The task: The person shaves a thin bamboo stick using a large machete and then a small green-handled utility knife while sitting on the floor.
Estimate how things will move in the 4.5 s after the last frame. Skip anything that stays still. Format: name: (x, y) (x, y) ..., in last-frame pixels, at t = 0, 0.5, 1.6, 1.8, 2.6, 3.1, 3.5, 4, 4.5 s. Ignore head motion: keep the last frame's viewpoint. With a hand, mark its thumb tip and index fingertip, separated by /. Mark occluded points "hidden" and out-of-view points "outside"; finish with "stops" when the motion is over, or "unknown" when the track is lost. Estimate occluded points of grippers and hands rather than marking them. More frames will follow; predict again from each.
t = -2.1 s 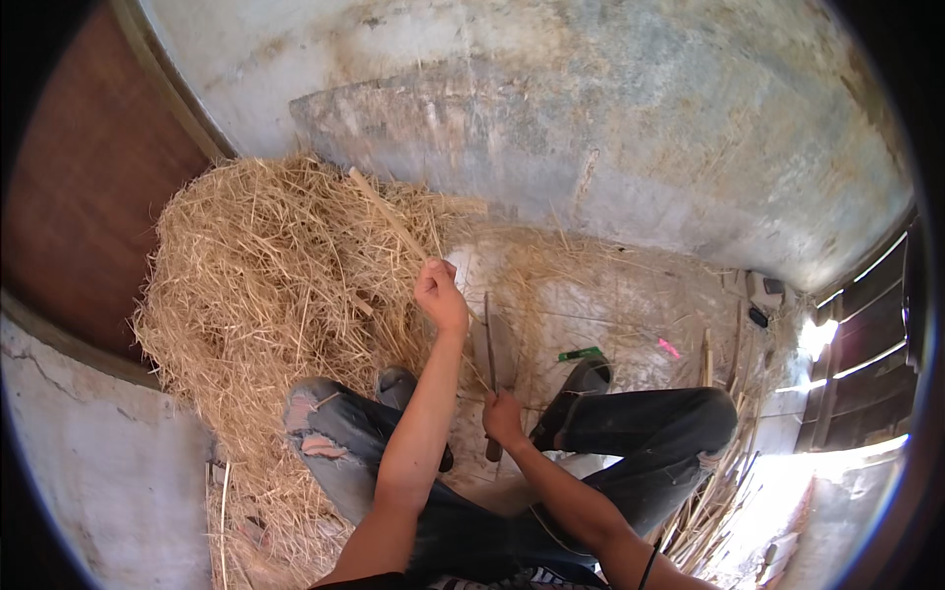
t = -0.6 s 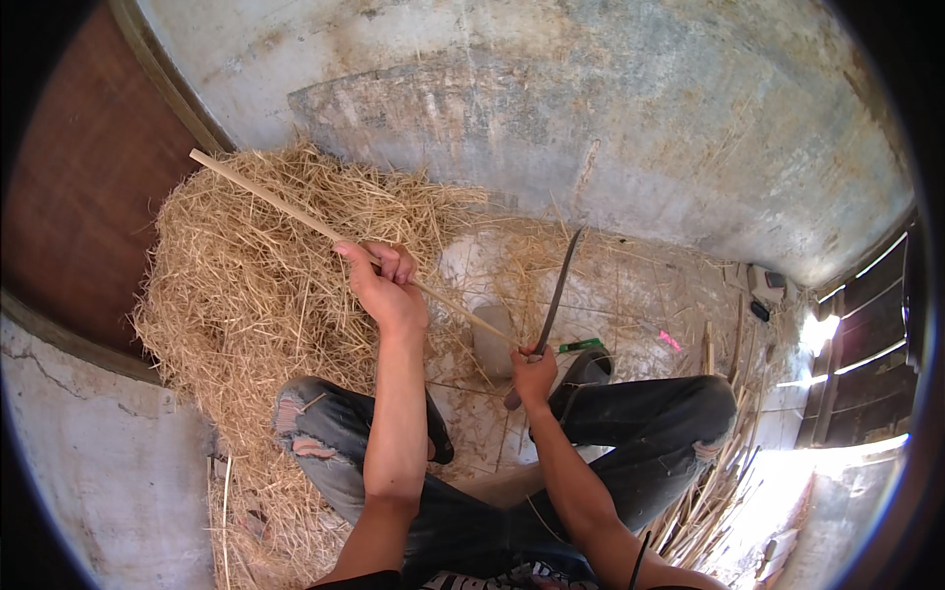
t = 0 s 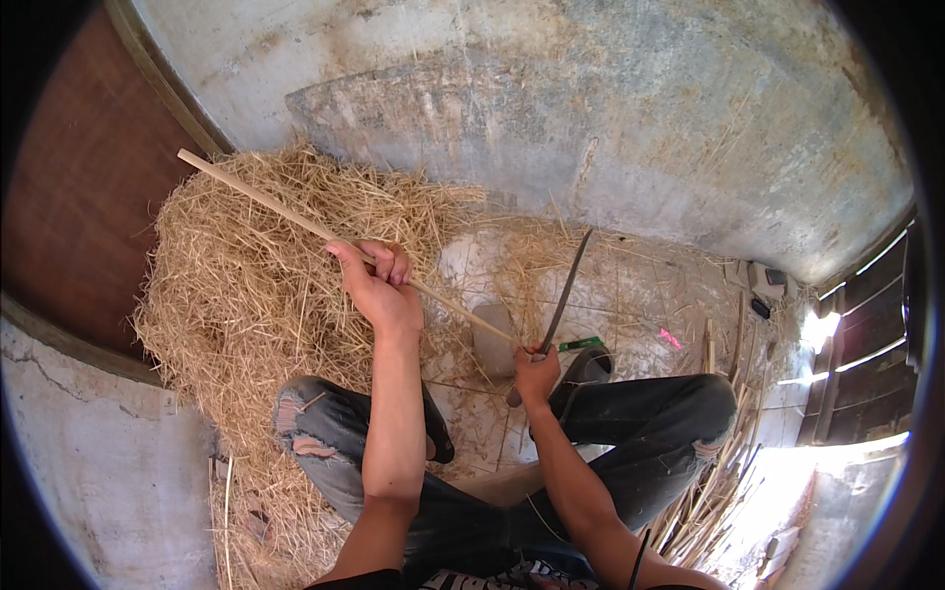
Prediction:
thin bamboo stick: (369, 261) (355, 260) (335, 265) (344, 253) (420, 253) (430, 259) (430, 258) (435, 257) (423, 260)
large machete: (554, 324) (552, 328) (566, 344) (556, 343) (509, 334) (487, 345) (502, 316) (525, 306) (525, 314)
left hand: (323, 248)/(376, 262) (310, 248)/(363, 260) (279, 252)/(336, 252) (302, 243)/(347, 235) (431, 248)/(450, 255) (415, 256)/(455, 274) (425, 257)/(456, 275) (435, 253)/(460, 270) (422, 250)/(447, 266)
right hand: (519, 349)/(534, 348) (518, 354)/(529, 351) (534, 360)/(544, 360) (527, 358)/(533, 362) (494, 359)/(499, 365) (486, 366)/(488, 380) (502, 363)/(494, 369) (516, 365)/(504, 370) (514, 379)/(504, 379)

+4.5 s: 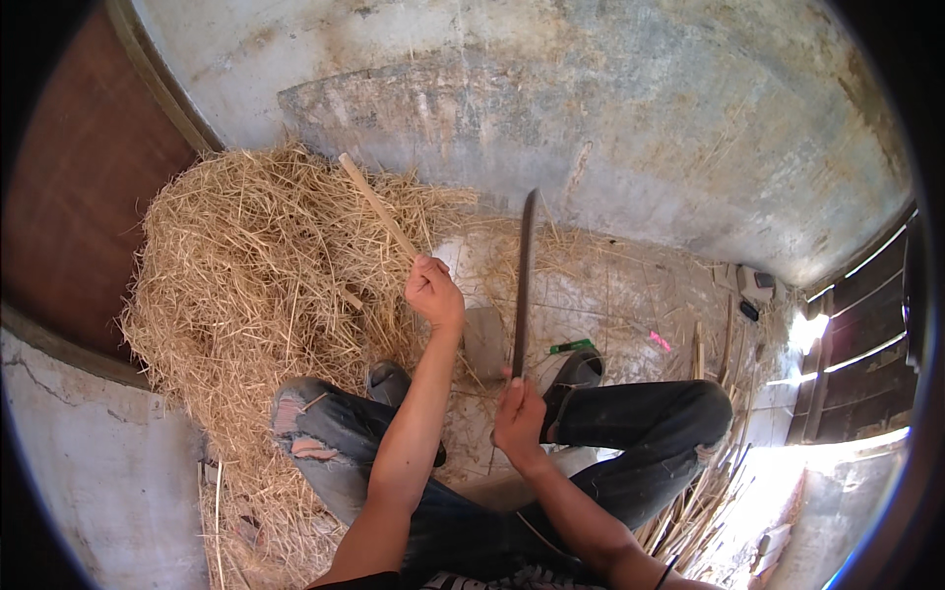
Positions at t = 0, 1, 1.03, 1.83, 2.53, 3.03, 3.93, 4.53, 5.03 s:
thin bamboo stick: (419, 263) (430, 259) (431, 254) (437, 259) (370, 275) (373, 275) (405, 287) (415, 280) (408, 277)
large machete: (521, 317) (501, 353) (491, 381) (488, 358) (445, 367) (457, 361) (486, 358) (502, 383) (507, 392)
left hand: (419, 253)/(444, 269) (433, 251)/(455, 269) (431, 252)/(453, 270) (426, 252)/(462, 274) (374, 269)/(403, 279) (363, 271)/(400, 290) (387, 287)/(418, 312) (403, 277)/(434, 306) (387, 273)/(420, 299)
right hand: (511, 382)/(500, 383) (512, 389)/(501, 393) (511, 394)/(499, 401) (498, 386)/(491, 397) (450, 398)/(454, 404) (464, 392)/(463, 396) (497, 385)/(500, 390) (500, 402)/(502, 407) (502, 407)/(507, 413)

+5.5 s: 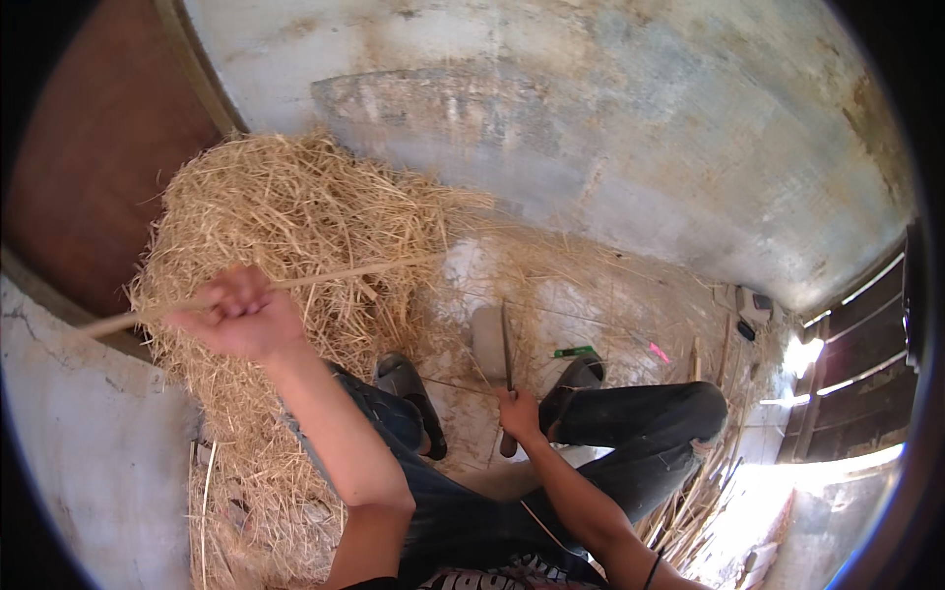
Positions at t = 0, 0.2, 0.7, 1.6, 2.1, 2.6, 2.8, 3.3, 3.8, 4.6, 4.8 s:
thin bamboo stick: (273, 288) (182, 345) (144, 556) (192, 508) (330, 342) (334, 331) (321, 326) (287, 311) (394, 316) (478, 318) (429, 294)
large machete: (509, 376) (472, 350) (288, 545) (261, 529) stops
green utility knife: (573, 353) (573, 353) (573, 353) (573, 353) (573, 353) (566, 321) (562, 302) (539, 219) (483, 252) (522, 232) (525, 195)
left hand: (165, 325)/(220, 311) (88, 494)/(95, 465) unknown
right hand: (501, 391)/(503, 397) (467, 406)/(468, 376) (322, 570)/(286, 551) (445, 379)/(448, 366) (547, 355)/(554, 337) (565, 357)/(564, 345) (569, 347)/(571, 333) (545, 170)/(541, 159) (473, 176)/(468, 192) (486, 225)/(494, 215) (524, 238)/(523, 180)

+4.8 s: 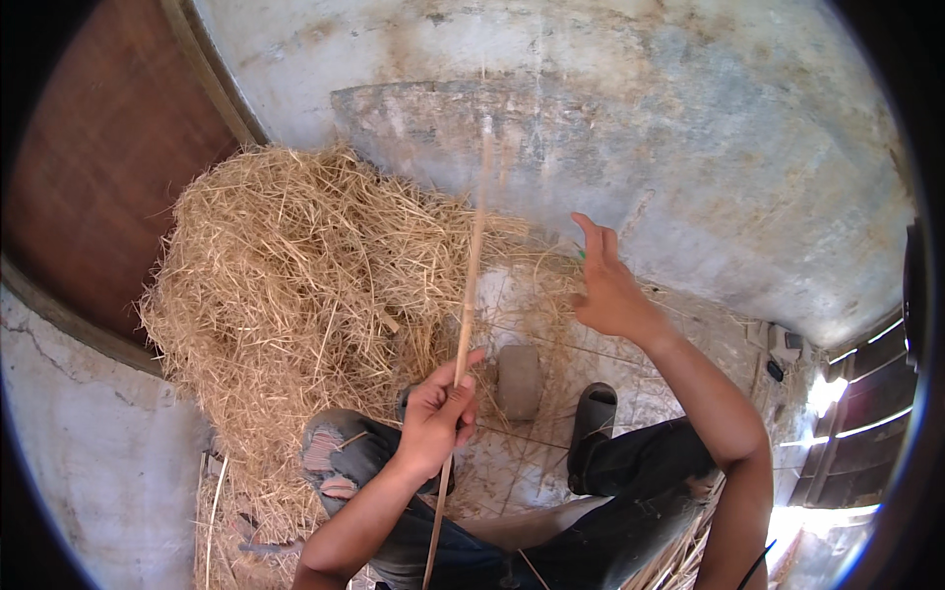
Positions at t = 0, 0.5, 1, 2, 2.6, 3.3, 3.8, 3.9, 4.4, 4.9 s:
thin bamboo stick: (462, 361) (441, 363) (454, 367) (456, 381) (468, 390) (474, 396) (492, 422) (476, 413) (479, 397) (485, 404)
green utility knife: (582, 258) (565, 289) (530, 322) (654, 250) (511, 376) (551, 359) (669, 232) (702, 242) (532, 366) (694, 255)
left hand: (470, 379)/(483, 359) (442, 379)/(458, 358) (456, 374)/(460, 336) (455, 418)/(458, 381) (469, 413)/(470, 375) (472, 424)/(475, 386) (472, 449)/(477, 417) (470, 452)/(473, 420) (476, 428)/(474, 395) (471, 446)/(475, 416)
right hand: (571, 295)/(574, 227) (557, 304)/(546, 270) (527, 331)/(528, 333) (641, 237)/(641, 241) (498, 388)/(517, 370) (537, 360)/(552, 352) (634, 240)/(638, 244) (681, 227)/(686, 241) (522, 372)/(535, 357) (671, 240)/(674, 251)

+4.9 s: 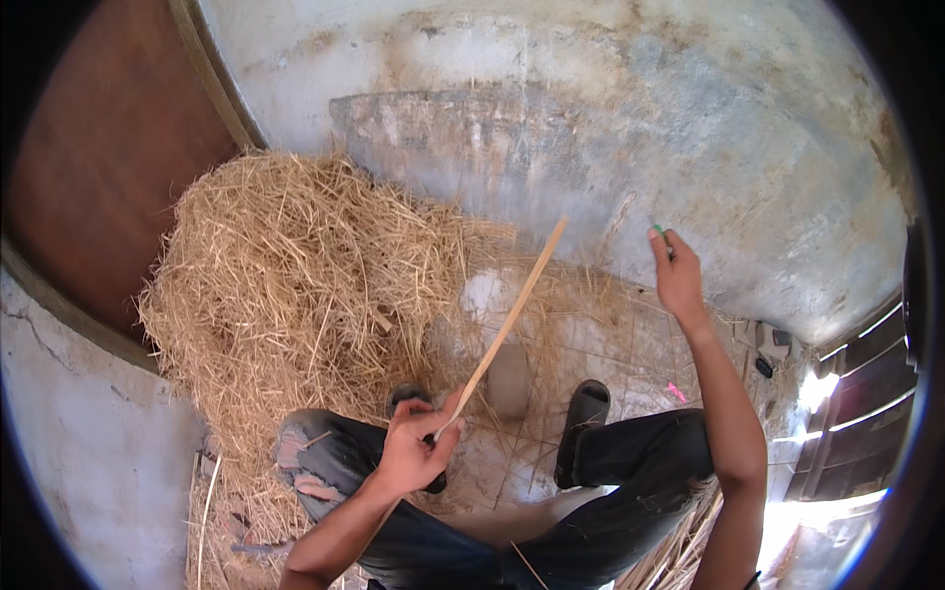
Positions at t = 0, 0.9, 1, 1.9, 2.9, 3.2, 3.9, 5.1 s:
thin bamboo stick: (471, 388) (479, 401) (474, 388) (488, 406) (495, 392) (481, 379) (476, 384) (463, 413)
green utility knife: (666, 243) (662, 236) (647, 253) (681, 226) (692, 235) (556, 334) (515, 376) (514, 369)
left hand: (458, 429)/(461, 399) (458, 444)/(465, 416) (454, 435)/(461, 405) (461, 450)/(469, 422) (461, 450)/(470, 419) (457, 429)/(473, 399) stops
right hand: (645, 232)/(649, 244) (643, 239)/(647, 246) (632, 248)/(638, 254) (658, 221)/(660, 234) (679, 225)/(681, 236) (545, 337)/(558, 331) (509, 379)/(526, 371) (511, 369)/(529, 361)

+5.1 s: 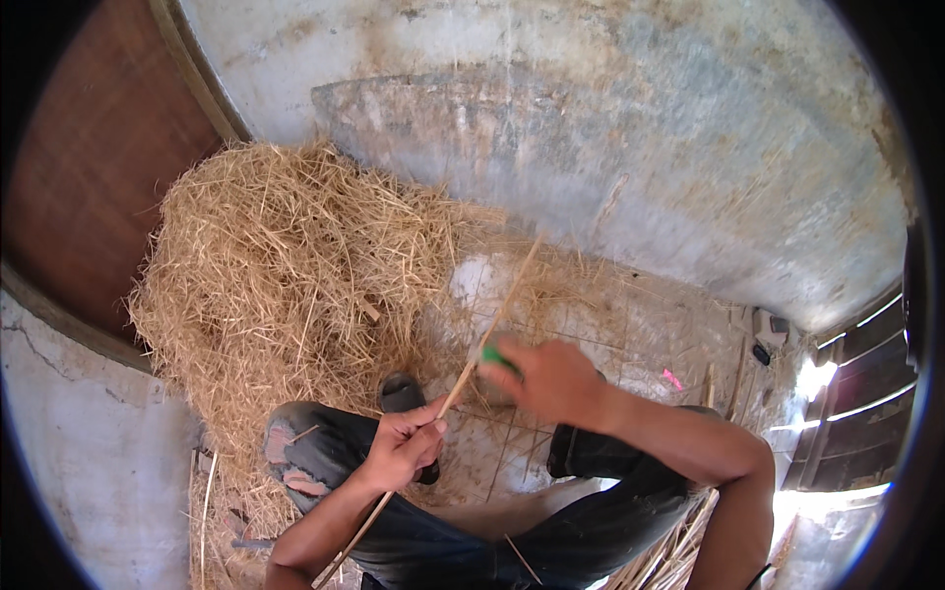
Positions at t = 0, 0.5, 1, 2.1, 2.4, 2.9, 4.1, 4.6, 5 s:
thin bamboo stick: (447, 406) (456, 400) (475, 402) (460, 389) (467, 389) (461, 382) stops
green utility knife: (499, 360) (682, 233) (606, 263) (520, 356) (522, 373) (520, 345) (506, 328) (519, 319) (496, 367)
left hand: (444, 429)/(457, 394) (439, 441)/(454, 408) (456, 437)/(475, 408) (446, 424)/(463, 393) (451, 426)/(463, 391) (455, 421)/(453, 389) stops
right hand: (495, 361)/(515, 351) (671, 219)/(671, 232) (587, 253)/(601, 277) (494, 352)/(519, 374) (500, 356)/(525, 382) (484, 358)/(498, 358) (502, 337)/(525, 350) (511, 325)/(522, 350) (484, 379)/(507, 374)

